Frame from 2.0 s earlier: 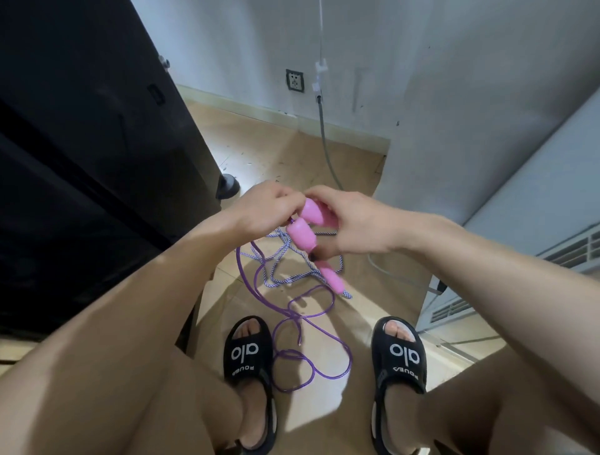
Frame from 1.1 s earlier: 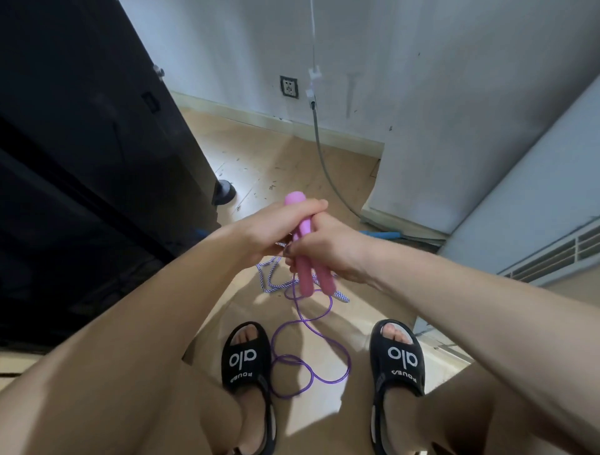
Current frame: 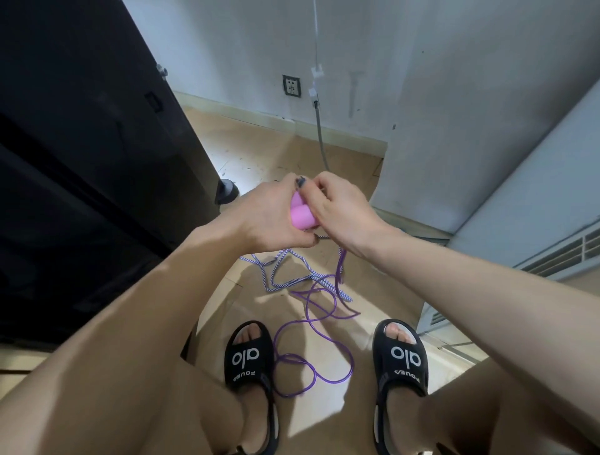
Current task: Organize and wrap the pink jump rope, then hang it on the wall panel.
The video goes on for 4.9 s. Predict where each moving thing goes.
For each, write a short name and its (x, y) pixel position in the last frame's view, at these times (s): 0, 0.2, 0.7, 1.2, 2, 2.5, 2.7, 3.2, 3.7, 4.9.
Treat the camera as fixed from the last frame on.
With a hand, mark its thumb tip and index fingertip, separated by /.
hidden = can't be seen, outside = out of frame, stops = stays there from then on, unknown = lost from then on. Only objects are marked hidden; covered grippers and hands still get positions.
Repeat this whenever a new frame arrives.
pink-handled purple jump rope: (300, 214) (297, 197) (294, 191) (286, 191) (288, 229) (325, 264) (325, 265) (317, 253) (281, 239) (280, 235)
left hand: (315, 238)/(300, 206) (290, 214)/(279, 197) (280, 209)/(273, 189) (275, 207)/(261, 216) (272, 236)/(271, 233) (300, 256)/(298, 252) (301, 260)/(295, 250) (288, 253)/(279, 250) (260, 240)/(248, 246) (263, 244)/(257, 244)
right hand: (303, 176)/(308, 201) (316, 157)/(318, 190) (327, 145)/(323, 193) (337, 147)/(333, 183) (286, 245)/(309, 250) (294, 213)/(315, 232) (294, 219)/(318, 236) (314, 176)/(318, 207) (305, 198)/(292, 203) (321, 266)/(312, 263)

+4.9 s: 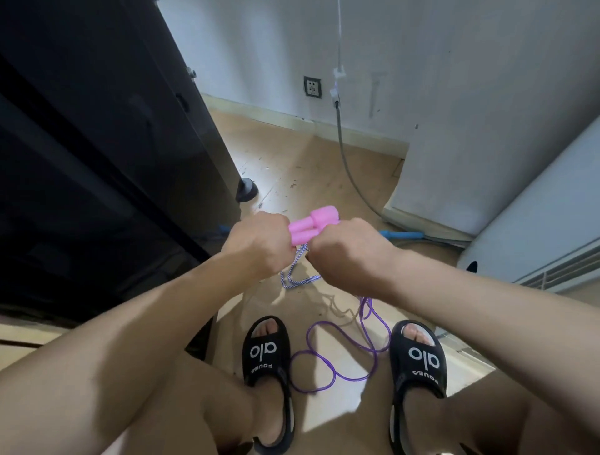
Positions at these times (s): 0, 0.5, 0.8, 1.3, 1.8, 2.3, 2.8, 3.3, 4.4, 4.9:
pink-handled purple jump rope: (304, 230) (330, 270) (335, 271) (333, 257) (294, 195) (308, 246) (350, 256) (283, 217) (276, 181) (284, 226)
left hand: (286, 239)/(281, 239) (286, 260)/(283, 266) (292, 280)/(290, 266) (298, 254)/(289, 249) (281, 205)/(267, 220) (284, 244)/(285, 242) (316, 261)/(310, 254) (264, 227)/(256, 228) (279, 206)/(264, 225) (269, 238)/(260, 242)
right hand: (344, 261)/(336, 257) (313, 260)/(325, 262) (316, 236)/(322, 241) (307, 216)/(327, 218) (318, 223)/(318, 250) (299, 219)/(339, 231) (305, 214)/(350, 224) (299, 250)/(322, 269) (318, 223)/(344, 257) (291, 228)/(327, 237)

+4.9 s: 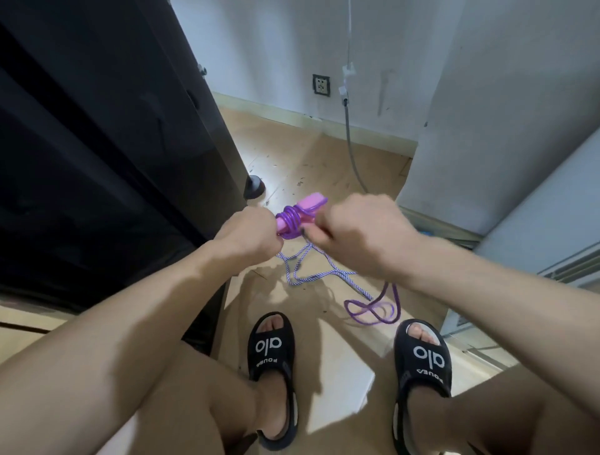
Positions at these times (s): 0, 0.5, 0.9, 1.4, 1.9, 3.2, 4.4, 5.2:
pink-handled purple jump rope: (291, 220) (366, 275) (308, 189) (277, 199) (294, 222) (317, 203) (332, 234) (308, 245)
left hand: (276, 233)/(267, 237) (341, 270)/(328, 272) (311, 220)/(303, 223) (280, 226)/(265, 227) (278, 233)/(270, 234) (319, 226)/(303, 235) (323, 254)/(302, 255) (284, 265)/(285, 266)
right hand: (298, 222)/(333, 232) (302, 189)/(346, 195) (325, 203)/(349, 233) (306, 218)/(339, 237) (304, 211)/(335, 218) (322, 213)/(340, 225) (321, 223)/(325, 217) (280, 187)/(334, 195)

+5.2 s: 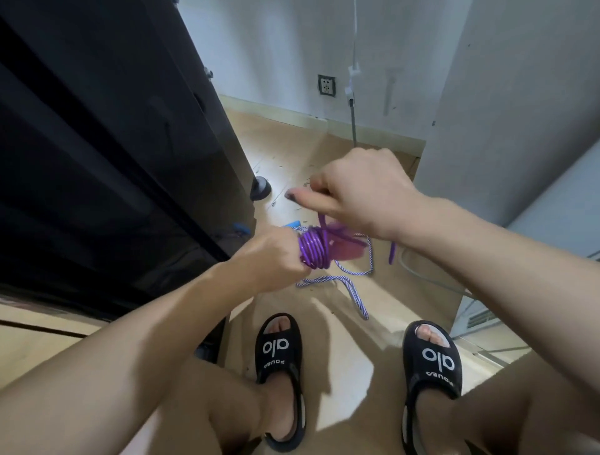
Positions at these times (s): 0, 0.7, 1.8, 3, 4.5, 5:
pink-handled purple jump rope: (316, 247) (280, 193) (325, 238) (313, 236) (309, 227) (309, 220)
left hand: (291, 267)/(293, 268) (290, 230)/(280, 227) (351, 261)/(316, 227) (327, 212)/(326, 229) (321, 200)/(322, 215) (322, 192)/(318, 204)
right hand: (287, 189)/(341, 196) (326, 185)/(364, 208) (310, 190)/(342, 209) (340, 175)/(352, 181) (352, 191)/(351, 193) (341, 198)/(334, 190)

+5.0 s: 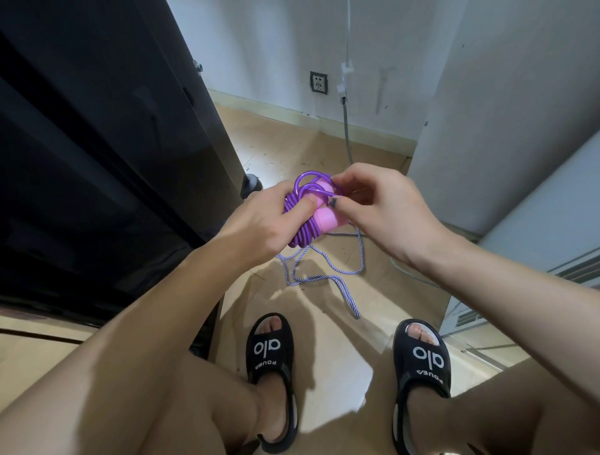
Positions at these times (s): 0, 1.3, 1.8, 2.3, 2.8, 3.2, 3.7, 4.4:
pink-handled purple jump rope: (305, 220) (300, 213) (299, 218) (294, 224) (309, 215) (309, 212) (310, 220) (325, 173)
left hand: (318, 193)/(313, 205) (307, 188)/(296, 205) (307, 190)/(291, 214) (302, 201)/(284, 222) (320, 196)/(294, 210) (342, 221)/(307, 215) (343, 228)/(314, 225) (327, 155)/(343, 137)
right hand: (337, 198)/(329, 190) (318, 202)/(315, 192) (324, 201)/(328, 198) (312, 206)/(324, 217) (326, 173)/(340, 181) (343, 161)/(343, 143) (343, 160)/(353, 147) (329, 120)/(340, 103)

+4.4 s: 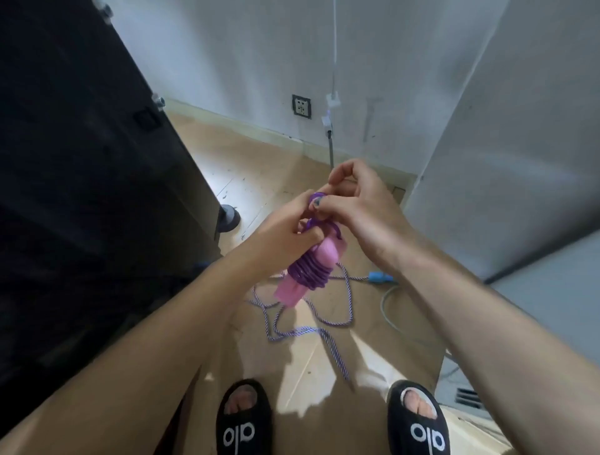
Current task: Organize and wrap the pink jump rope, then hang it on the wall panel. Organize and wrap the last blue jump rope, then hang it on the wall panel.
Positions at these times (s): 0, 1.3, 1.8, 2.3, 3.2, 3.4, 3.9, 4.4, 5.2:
pink-handled purple jump rope: (311, 265) hidden hidden hidden outside outside hidden hidden hidden

